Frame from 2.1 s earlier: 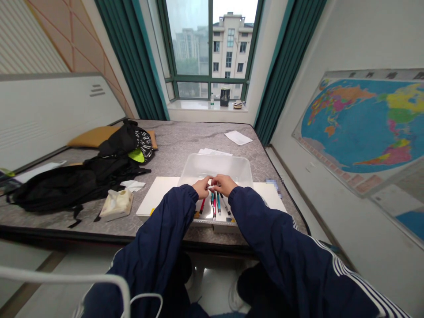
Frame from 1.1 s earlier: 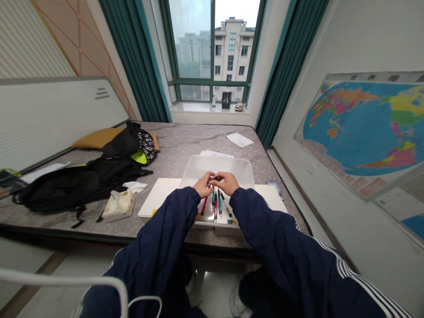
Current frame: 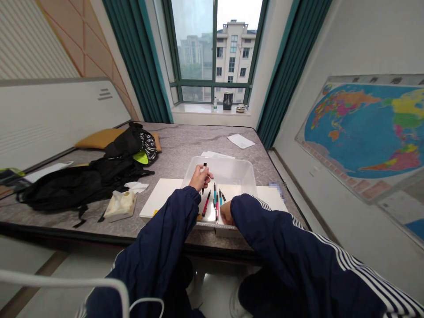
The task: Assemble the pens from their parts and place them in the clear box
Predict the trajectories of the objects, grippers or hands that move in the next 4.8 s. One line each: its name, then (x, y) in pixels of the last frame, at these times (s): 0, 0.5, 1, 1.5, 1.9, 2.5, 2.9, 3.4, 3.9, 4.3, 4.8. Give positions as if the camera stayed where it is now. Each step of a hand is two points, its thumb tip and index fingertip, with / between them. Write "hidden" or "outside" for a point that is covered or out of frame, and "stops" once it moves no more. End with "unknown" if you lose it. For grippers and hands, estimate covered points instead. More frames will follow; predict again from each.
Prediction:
clear pen with black grip: (203, 175) (207, 172) (214, 176) (216, 175) (217, 177) stops
left hand: (209, 166)/(206, 169) (209, 166)/(212, 167) (215, 175)/(217, 179) (217, 178)/(217, 177) (218, 179)/(220, 179) (218, 180)/(217, 178) (218, 179)/(218, 181) (220, 183)/(216, 184) (219, 181)/(217, 180) (218, 179)/(217, 184) (220, 181)/(217, 184)

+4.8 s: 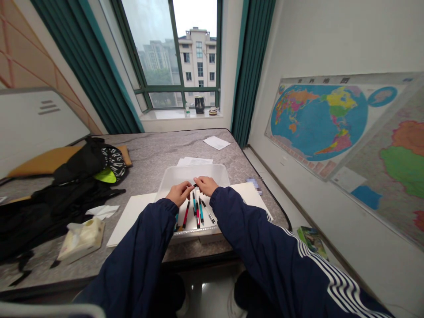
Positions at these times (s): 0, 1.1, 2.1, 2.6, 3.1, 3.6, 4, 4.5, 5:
clear pen with black grip: (193, 185) (193, 185) (194, 186) (194, 186) (193, 185) (193, 187) (193, 188) (193, 190) (197, 193)
left hand: (194, 188)/(192, 191) (194, 187)/(193, 192) (194, 187)/(194, 193) (193, 186)/(193, 194) (192, 185)/(193, 194) (194, 190)/(194, 190) (195, 192)/(193, 196) (195, 194)/(193, 191) (178, 194)/(180, 192)
right hand: (194, 179)/(198, 189) (192, 180)/(197, 189) (192, 178)/(199, 190) (192, 179)/(196, 189) (192, 179)/(196, 189) (194, 180)/(198, 189) (193, 181)/(197, 189) (194, 185)/(197, 189) (204, 183)/(204, 184)

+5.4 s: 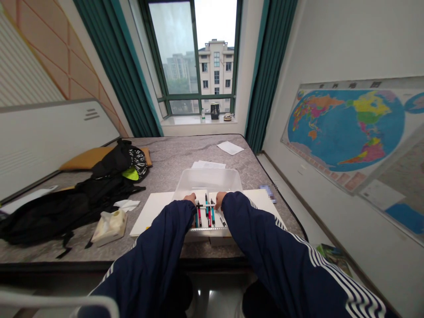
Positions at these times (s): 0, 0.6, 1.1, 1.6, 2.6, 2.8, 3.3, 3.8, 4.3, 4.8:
left hand: (194, 209)/(195, 200) (197, 198)/(199, 198) (205, 191)/(207, 188) (203, 189)/(202, 186) (201, 187)/(199, 186) (199, 187)/(199, 185) (198, 188)/(198, 186) (201, 188)/(200, 186) (201, 187)/(199, 185) (199, 184)/(200, 185)
right hand: (216, 210)/(218, 205) (210, 206)/(214, 210) (206, 185)/(210, 196) (201, 181)/(207, 190) (202, 182)/(201, 184) (203, 181)/(203, 182) (203, 180)/(205, 187) (202, 181)/(205, 186) (204, 177)/(208, 182) (201, 176)/(207, 184)

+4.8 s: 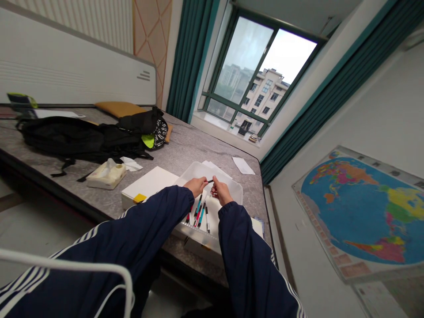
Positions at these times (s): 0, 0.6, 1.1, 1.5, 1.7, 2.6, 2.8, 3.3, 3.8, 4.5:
left hand: (207, 182)/(207, 184) (206, 176)/(206, 175) (206, 176)/(205, 175) (206, 177)/(206, 176) (206, 177)/(206, 176) (206, 177)/(206, 176) (207, 178)/(207, 177) (208, 189)/(208, 188) stops
right hand: (213, 176)/(213, 187) (201, 193)/(204, 194) (200, 194)/(206, 194) (200, 195)/(204, 196) (199, 195)/(203, 196) (205, 193)/(207, 193) (208, 188)/(209, 190) (209, 181)/(215, 189) stops

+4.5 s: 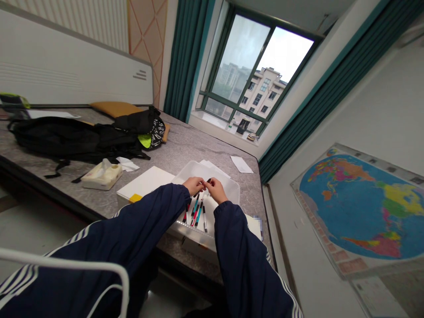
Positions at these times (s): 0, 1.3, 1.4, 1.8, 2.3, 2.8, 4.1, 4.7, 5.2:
right hand: (204, 181)/(209, 187) (203, 182)/(208, 189) (205, 182)/(208, 189) (208, 180)/(208, 181) (215, 175)/(214, 179) (206, 195)/(208, 196) (204, 188)/(202, 188) (217, 178)/(216, 180) (197, 198)/(198, 198)

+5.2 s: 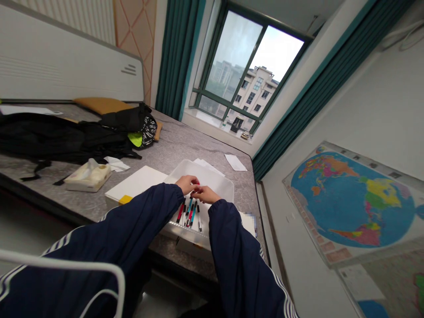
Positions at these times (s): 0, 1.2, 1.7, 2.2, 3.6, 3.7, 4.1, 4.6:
red pen: (195, 185) (203, 196) (206, 211) stops
teal pen: (190, 204) (190, 204) (190, 204) (192, 200) (197, 176) stops
left hand: (199, 186)/(198, 186) (189, 187)/(193, 186) unknown
right hand: (191, 197)/(192, 197) (201, 193)/(204, 194) (195, 206)/(199, 205) (193, 198)/(198, 202) (192, 190)/(197, 192) (192, 190)/(195, 192) (192, 191)/(196, 190) (193, 190)/(193, 192)

